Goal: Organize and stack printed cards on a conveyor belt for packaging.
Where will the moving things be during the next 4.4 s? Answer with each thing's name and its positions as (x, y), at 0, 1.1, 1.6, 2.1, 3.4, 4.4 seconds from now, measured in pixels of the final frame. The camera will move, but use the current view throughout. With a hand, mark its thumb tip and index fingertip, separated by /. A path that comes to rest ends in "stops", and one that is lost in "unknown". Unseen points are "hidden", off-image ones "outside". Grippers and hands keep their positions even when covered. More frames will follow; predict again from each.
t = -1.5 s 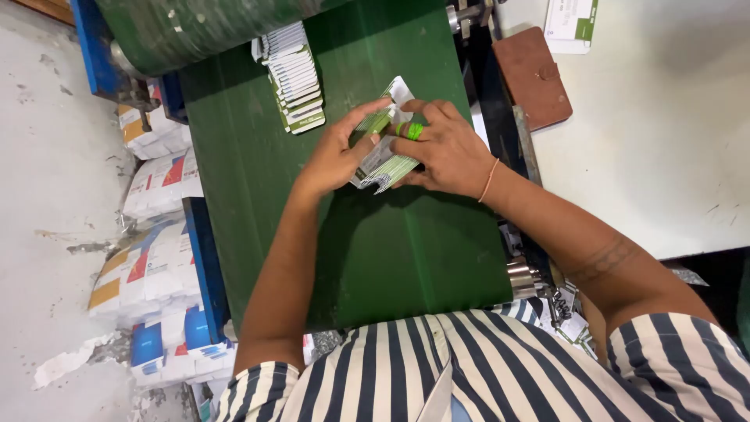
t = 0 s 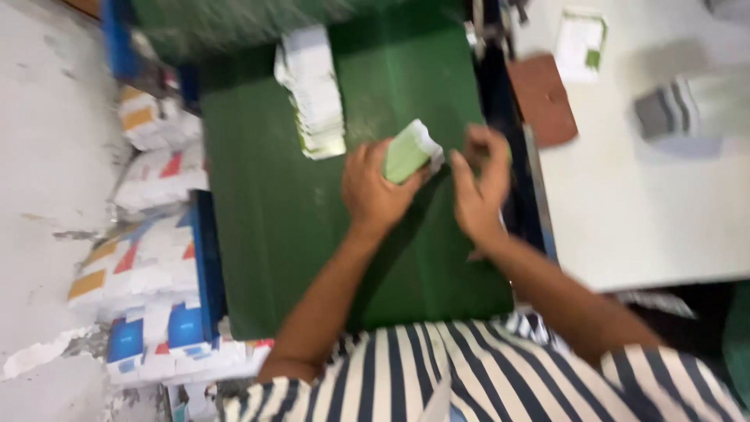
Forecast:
stack of green-and-white printed cards: (411, 152) (406, 40) (403, 51) (412, 52) (403, 76) (418, 83)
small bunch of green-and-white printed cards: (320, 121) (313, 144) (306, 146) (317, 152) (384, 115) (390, 83)
left hand: (429, 176)/(396, 147) (340, 159)/(281, 136) (336, 164)/(272, 133) (307, 136)/(292, 122) (381, 104)/(373, 78) (396, 97)/(380, 50)
right hand: (441, 172)/(453, 143) (405, 57)/(436, 26) (405, 71)/(434, 39) (411, 73)/(441, 40) (390, 96)/(425, 49) (400, 101)/(443, 59)

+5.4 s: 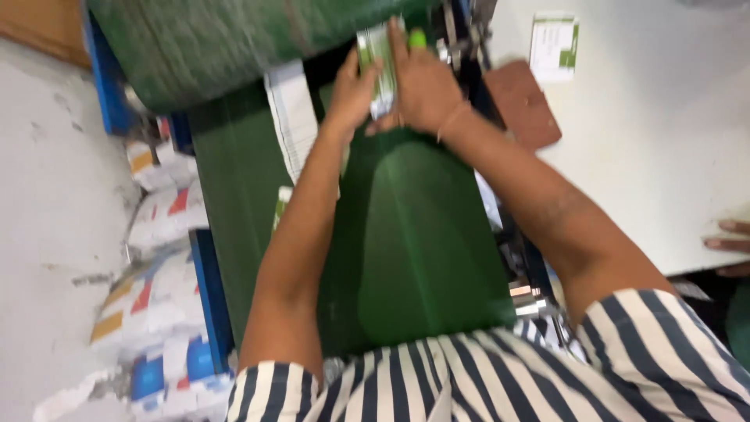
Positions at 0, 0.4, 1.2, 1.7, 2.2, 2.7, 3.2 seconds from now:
stack of green-and-white printed cards: (381, 66) (390, 69) (401, 76) (402, 81) (399, 88) (394, 98) (397, 98)
left hand: (376, 63)/(371, 42) (357, 57)/(376, 68) (369, 69)/(385, 74) (381, 74)/(384, 86) (370, 71)/(384, 81) (378, 91)/(372, 97) (383, 77)/(388, 85)
right hand: (373, 135)/(401, 19) (375, 142)/(402, 25) (385, 104)/(411, 32) (388, 99)/(422, 44) (382, 110)/(419, 43) (381, 113)/(416, 53) (390, 148)/(408, 77)

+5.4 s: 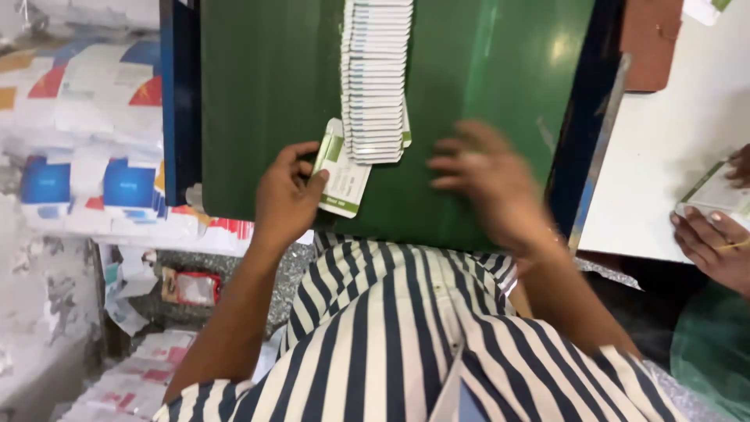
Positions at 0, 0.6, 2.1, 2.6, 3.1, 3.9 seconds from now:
single green-and-white printed card: (342, 173) (360, 186) hidden hidden hidden hidden
stack of green-and-white printed cards: (375, 84) (402, 98) (401, 152) (389, 155) (393, 122) outside
left hand: (324, 173)/(316, 146) (341, 183)/(340, 154) (355, 148)/(342, 118) (354, 140)/(353, 118) (378, 91)/(369, 68) (516, 56)/outside
right hand: (467, 155)/(461, 125) (422, 151)/(417, 154) (427, 177)/(454, 136) (396, 96)/(411, 18) (406, 107)/(415, 48) (577, 33)/outside

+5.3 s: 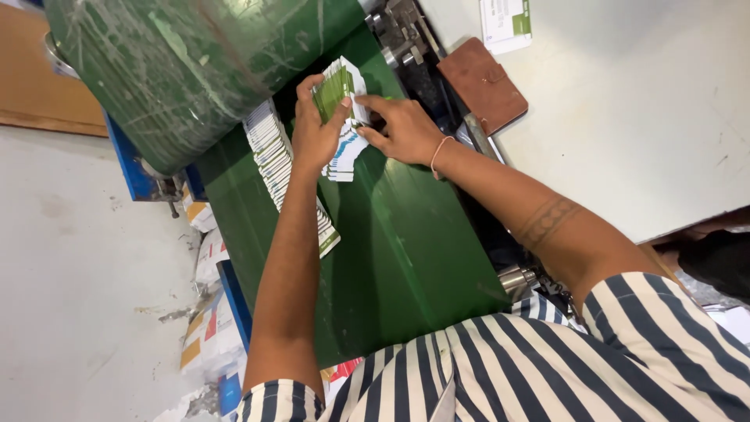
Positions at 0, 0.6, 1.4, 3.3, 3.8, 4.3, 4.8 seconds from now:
stack of green-and-white printed cards: (341, 111) (338, 123) (346, 141) (352, 128) (507, 141) (636, 152) (664, 137)
stack of green-and-white printed cards: (279, 170) (279, 170) (279, 170) (279, 170) (311, 236) (316, 246) (326, 252)
left hand: (345, 100)/(317, 75) (352, 106)/(323, 81) (362, 119)/(329, 93) (370, 91)/(364, 71) (355, 295)/(287, 288) (340, 297)/(285, 271) (330, 293)/(303, 276)
right hand: (359, 129)/(357, 94) (356, 111)/(358, 109) (365, 120)/(378, 120) (383, 99)/(391, 79) unknown

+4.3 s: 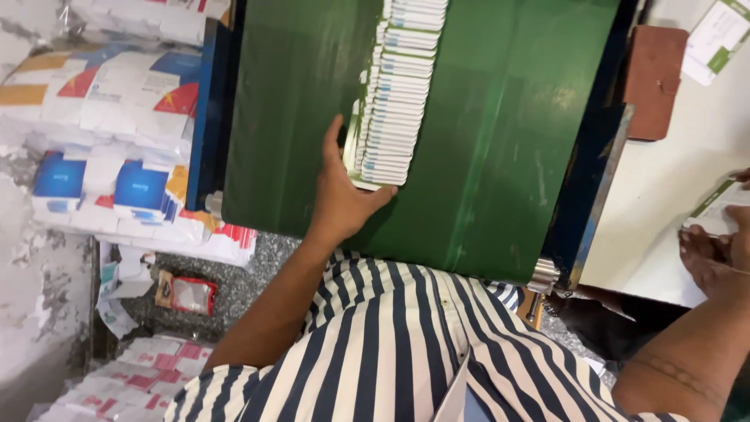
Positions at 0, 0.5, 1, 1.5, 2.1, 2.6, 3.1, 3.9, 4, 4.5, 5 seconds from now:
stack of green-and-white printed cards: (721, 209) (734, 207) outside outside hidden hidden hidden hidden hidden hidden hidden
stack of green-and-white printed cards: (393, 111) (400, 125) (387, 145) (391, 93) (497, 104) outside outside outside outside outside outside
left hand: (393, 188)/(337, 118) (393, 180)/(348, 136) (381, 171)/(351, 130) (386, 75)/(367, 62) (457, 164)/(481, 85) outside outside outside outside outside outside
right hand: (735, 212)/(722, 230) (742, 206)/(733, 220) (424, 90)/(437, 27) (400, 71)/(402, 26) (488, 150)/(517, 104) (568, 21)/outside (603, 16)/outside (516, 58)/outside (527, 51)/outside (537, 60)/outside (540, 35)/outside

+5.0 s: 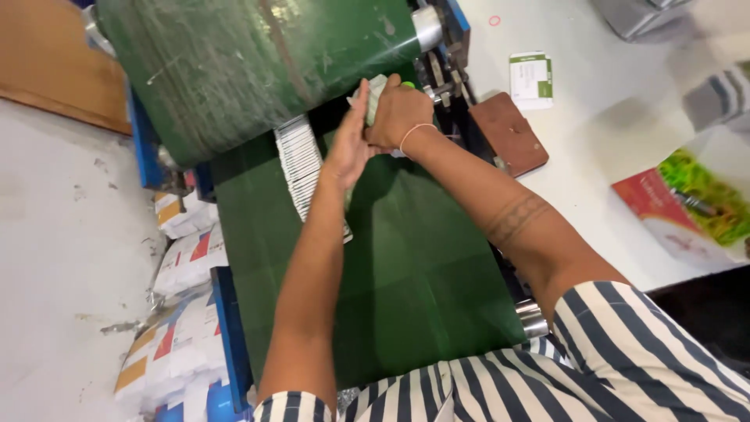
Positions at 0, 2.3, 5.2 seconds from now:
stack of green-and-white printed cards: (371, 101) (631, 204) hidden
row of overlapping printed cards: (302, 170) (302, 170) (317, 179)
left hand: (354, 99)/(365, 80) (281, 280)/(277, 268) (330, 242)/(301, 217)
right hand: (365, 134)/(397, 80) (515, 228)/(502, 204) unknown

